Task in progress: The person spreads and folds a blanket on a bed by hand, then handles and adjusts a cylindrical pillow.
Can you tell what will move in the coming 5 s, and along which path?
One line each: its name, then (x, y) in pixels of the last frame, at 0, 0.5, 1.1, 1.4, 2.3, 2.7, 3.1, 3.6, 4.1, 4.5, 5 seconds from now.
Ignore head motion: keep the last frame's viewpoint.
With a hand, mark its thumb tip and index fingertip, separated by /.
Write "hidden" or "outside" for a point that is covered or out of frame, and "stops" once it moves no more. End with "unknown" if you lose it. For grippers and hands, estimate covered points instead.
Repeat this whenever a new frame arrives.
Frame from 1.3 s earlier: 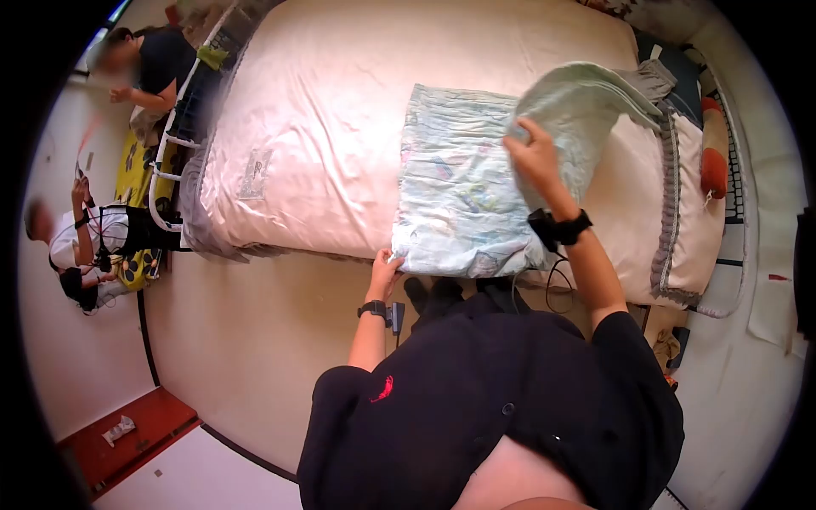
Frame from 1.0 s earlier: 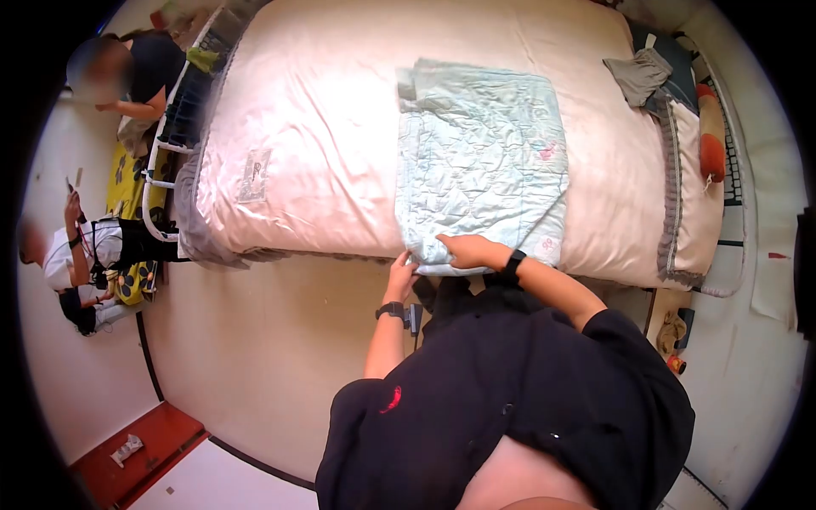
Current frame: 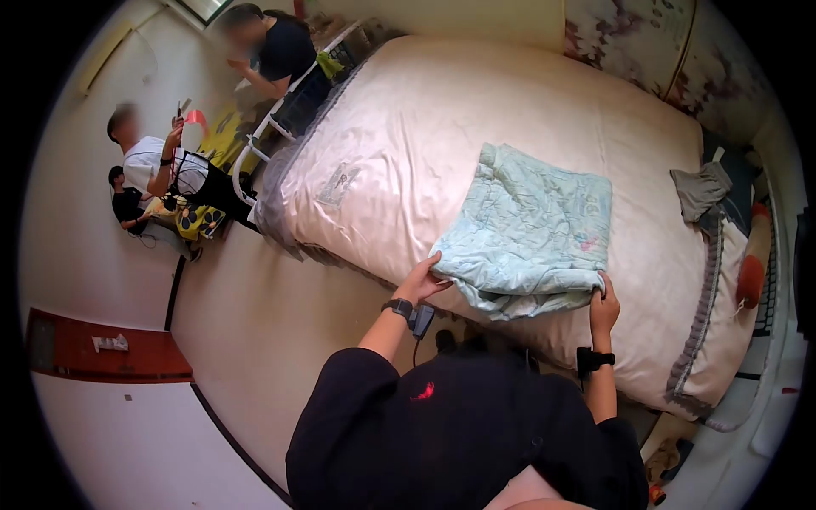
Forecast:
light blue quilted blanket: (529, 232) (532, 251) (533, 246) (532, 243) (557, 245) (534, 267) (551, 233) (539, 224) (545, 220) (544, 184) (524, 232)
left hand: (438, 256)/(445, 259) (459, 304)/(463, 308) (468, 306)/(467, 305) (466, 315)/(464, 306) (459, 224)/(464, 217) (454, 305)/(456, 306) (521, 224)/(513, 201) (534, 261)/(530, 240) (489, 233)/(480, 235) (464, 150)/(450, 139) (540, 284)/(533, 266)
right hand: (599, 293)/(601, 277) (564, 352)/(581, 332) (582, 339)/(586, 318) (578, 358)/(590, 334) (659, 300)/(658, 286) (601, 356)/(596, 352) (603, 249)/(623, 229) (575, 270)/(599, 252) (595, 244)/(596, 245) (588, 241)/(584, 250) (676, 303)/(682, 298)

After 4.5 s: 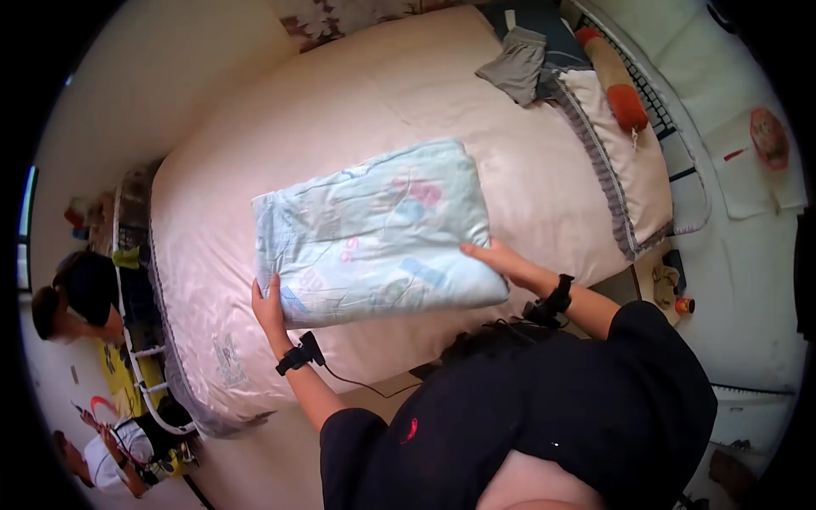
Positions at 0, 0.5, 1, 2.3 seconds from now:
light blue quilted blanket: (376, 233) (396, 268) (415, 259) (483, 310)
orange and beige cylindrical pillow: (613, 78) (613, 78) (614, 83) (570, 223)
left hand: (282, 274)/(262, 273) (449, 298)/(430, 290) (479, 299)/(456, 302) (572, 271)/(555, 251)
right hand: (465, 267)/(465, 265) (581, 203)/(582, 192) (635, 128)/(634, 115) (593, 286)/(595, 271)

